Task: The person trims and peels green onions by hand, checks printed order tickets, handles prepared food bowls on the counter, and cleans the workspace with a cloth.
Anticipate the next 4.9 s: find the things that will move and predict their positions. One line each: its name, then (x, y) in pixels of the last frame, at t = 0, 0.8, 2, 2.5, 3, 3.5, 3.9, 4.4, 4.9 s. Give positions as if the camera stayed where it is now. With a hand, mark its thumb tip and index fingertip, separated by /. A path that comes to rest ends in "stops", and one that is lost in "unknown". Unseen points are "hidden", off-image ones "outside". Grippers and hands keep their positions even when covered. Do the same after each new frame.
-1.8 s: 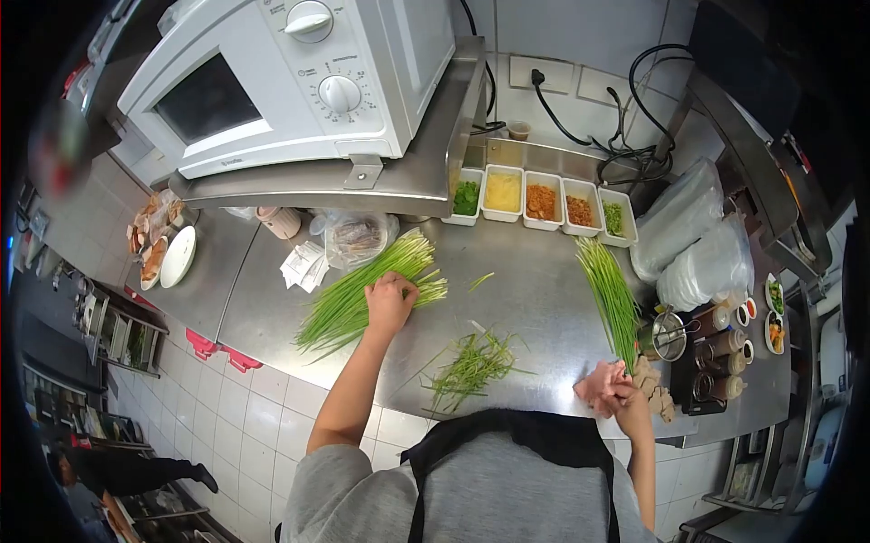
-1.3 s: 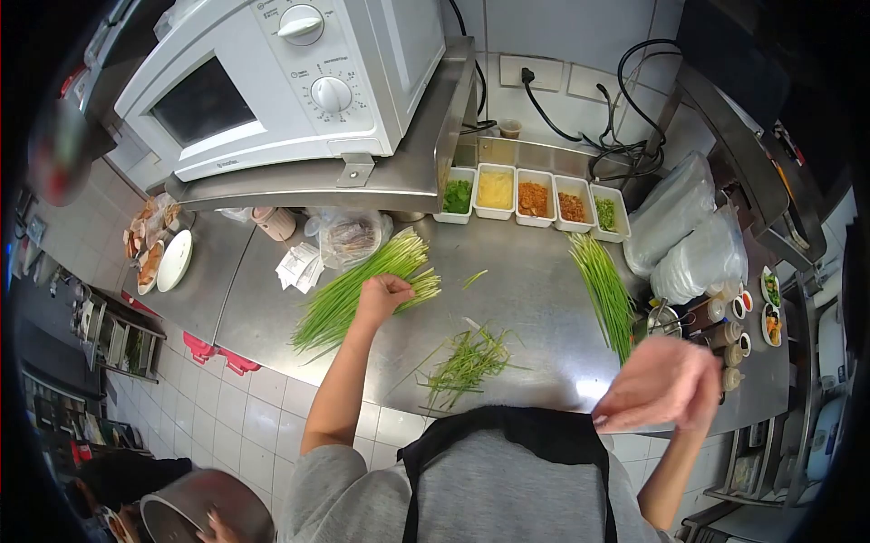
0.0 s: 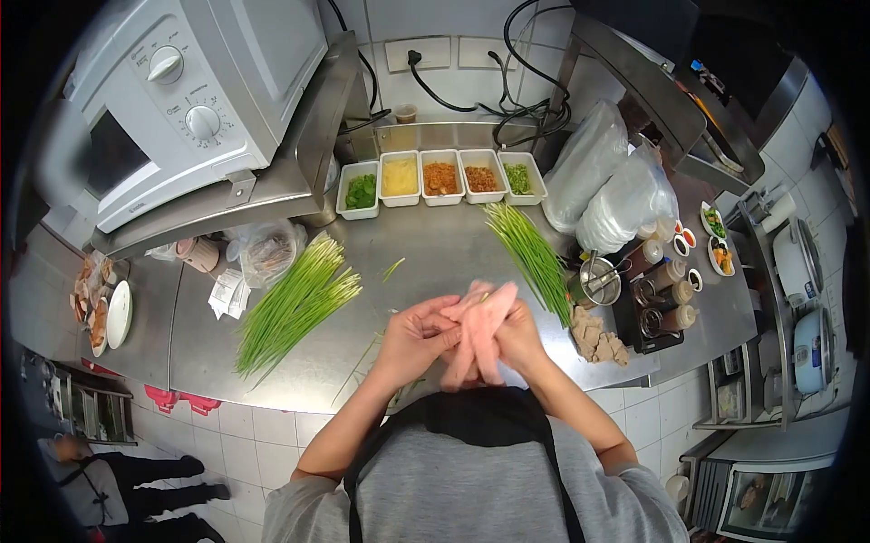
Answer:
pink cloth: (478, 330) (473, 288) (498, 368) stops
single green onion stalk: (455, 323) (449, 262) (503, 264) (508, 292) hidden hidden hidden hidden hidden
single green onion stalk: hidden hidden hidden hidden hidden hidden hidden (292, 288) (438, 299)
small green onion scrap: (393, 269) (393, 269) (393, 269) (393, 269) (393, 269) (394, 287) hidden hidden hidden
left hand: (458, 331)/(455, 299) (445, 256)/(454, 253) (446, 298)/(450, 296) (425, 317)/(428, 316) (423, 366)/(416, 355) (328, 301)/(326, 296) (328, 289)/(324, 286) (327, 272)/(325, 263) (433, 310)/(428, 271)
right hand: (485, 312)/(473, 300) (457, 294)/(450, 276) (553, 228)/(540, 233) (518, 273)/(515, 279) (516, 216)/(521, 207) (405, 303)/(394, 298) (467, 311)/(459, 310) (481, 339)/(478, 336) (454, 276)/(445, 274)

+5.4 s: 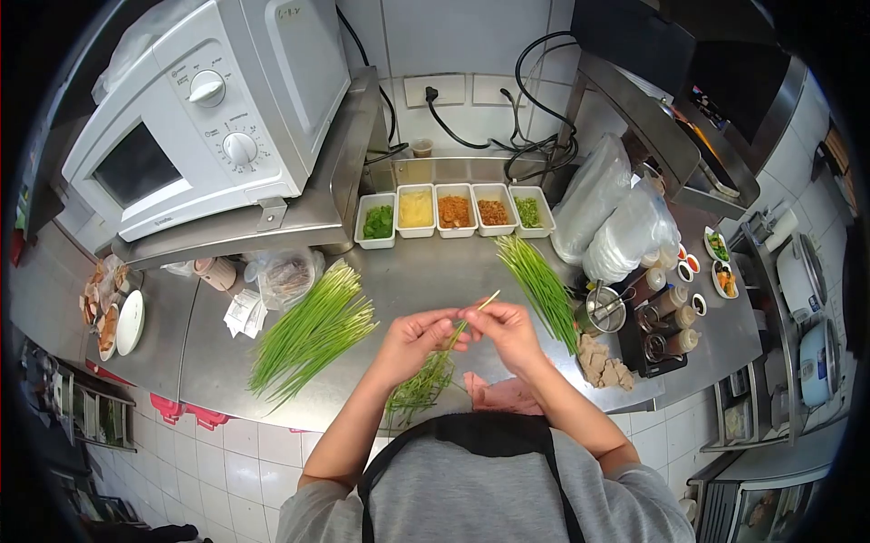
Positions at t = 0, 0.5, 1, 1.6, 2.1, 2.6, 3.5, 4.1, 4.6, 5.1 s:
pink cloth: (503, 395) (503, 395) (503, 395) (503, 395) (503, 395) (503, 395) (512, 387) (523, 378) (498, 358) (515, 381)
single green onion stalk: (459, 330) (463, 325) (470, 327) (474, 327) (478, 322) (529, 286) hidden hidden hidden hidden
left hand: (451, 326)/(460, 309) (455, 338)/(460, 330) (438, 325)/(446, 324) (443, 329)/(453, 335) (437, 348)/(445, 349) (424, 376)/(425, 373) (369, 332)/(369, 320) (330, 324)/(328, 322) (310, 318)/(302, 302) (342, 338)/(333, 327)
right hand: (470, 313)/(461, 316) (472, 310)/(469, 315) (481, 312)/(476, 317) (485, 309)/(481, 315) (499, 305)/(497, 309) (507, 275)/(510, 276) (539, 365)/(541, 371) (522, 339)/(513, 334) (545, 325)/(501, 320) (502, 380)/(492, 345)

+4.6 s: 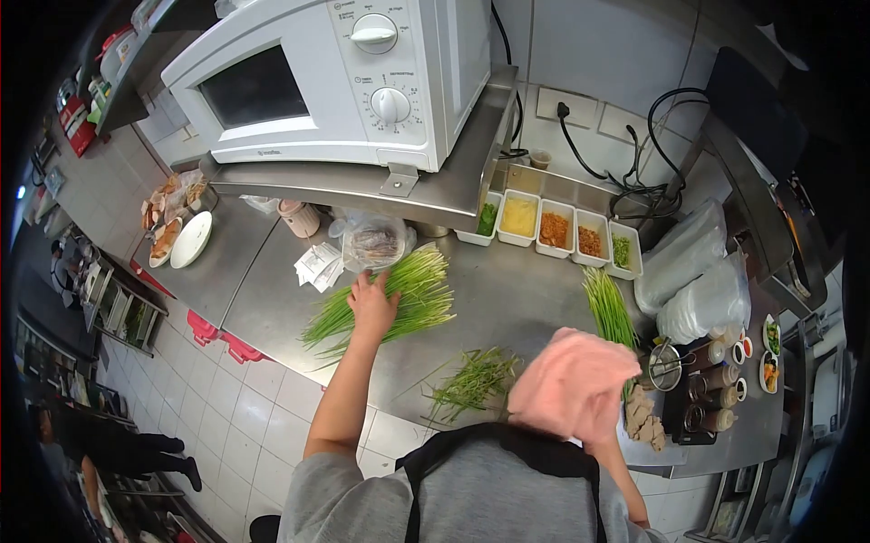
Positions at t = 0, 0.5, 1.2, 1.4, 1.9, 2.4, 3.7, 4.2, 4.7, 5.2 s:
pink cloth: (574, 386) (579, 411) (573, 392) (562, 394) (547, 367) (584, 344) (579, 429) stops
smaller bunch of trimmed green onions: hidden hidden hidden hidden hidden hidden hidden hidden (612, 323) (588, 340)
single green onion stalk: hidden (354, 350) (356, 344) (358, 341) (523, 337) (540, 330) (599, 335) (587, 402) hidden hidden
left hand: (390, 291)/(388, 273) (416, 320)/(410, 306) (410, 318)/(406, 310) (406, 316)/(403, 311) (515, 344)/(521, 355) (542, 326)/(555, 325) (512, 347)/(519, 352) (471, 320)/(475, 326) (491, 378)/(489, 364) (491, 379)/(495, 364)
right hand: (622, 367)/(586, 350) (567, 407)/(567, 370) (562, 408)/(570, 380) (560, 410)/(566, 383) (525, 363)/(521, 345) (560, 337)/(568, 323) (647, 319)/(637, 321) (583, 400)/(587, 390) (596, 300)/(625, 286) (576, 340)/(589, 315)

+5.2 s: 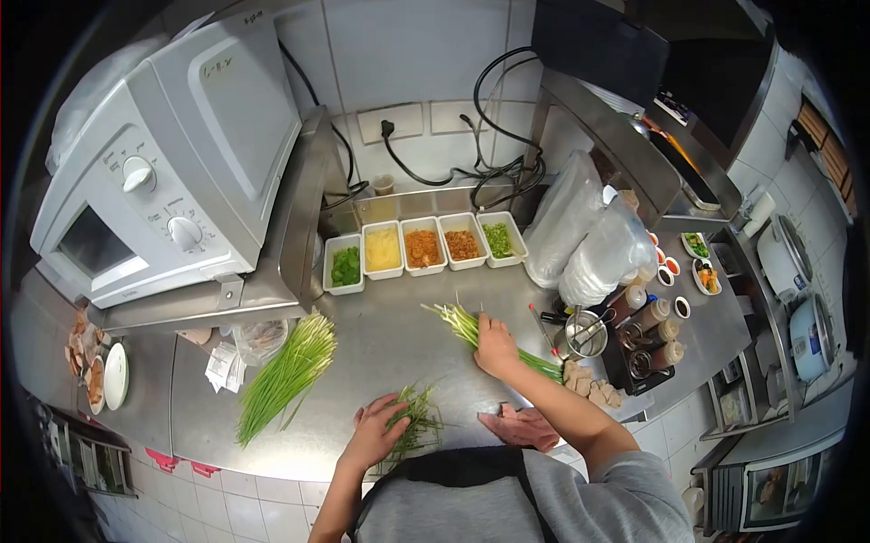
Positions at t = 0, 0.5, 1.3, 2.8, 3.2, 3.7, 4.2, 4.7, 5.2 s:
pink cloth: (522, 428) (522, 428) (522, 428) (408, 339) (438, 367) (432, 385) (521, 390) (537, 376) (520, 412)
smaller bunch of trimmed green onions: (495, 342) (468, 293) (465, 285) stops
pile of green onion trimmings: (413, 422) (413, 422) (413, 422) (413, 422) (413, 422) (413, 422) (427, 426) (441, 432) (441, 432)
left hand: (408, 423)/(407, 406) (400, 424)/(400, 406) (419, 402)/(421, 386) (362, 404)/(364, 396) (350, 404)/(357, 412) (371, 458)/(341, 433) (415, 422)/(406, 390) (398, 446)/(393, 409) (424, 460)/(410, 403)
right hand: (482, 347)/(485, 318) (447, 296)/(436, 284) (460, 346)/(459, 321) (376, 320)/(351, 308) (430, 349)/(415, 352) (420, 368)/(402, 362) (521, 387)/(520, 361) (544, 385)/(538, 363) (520, 427)/(516, 406)

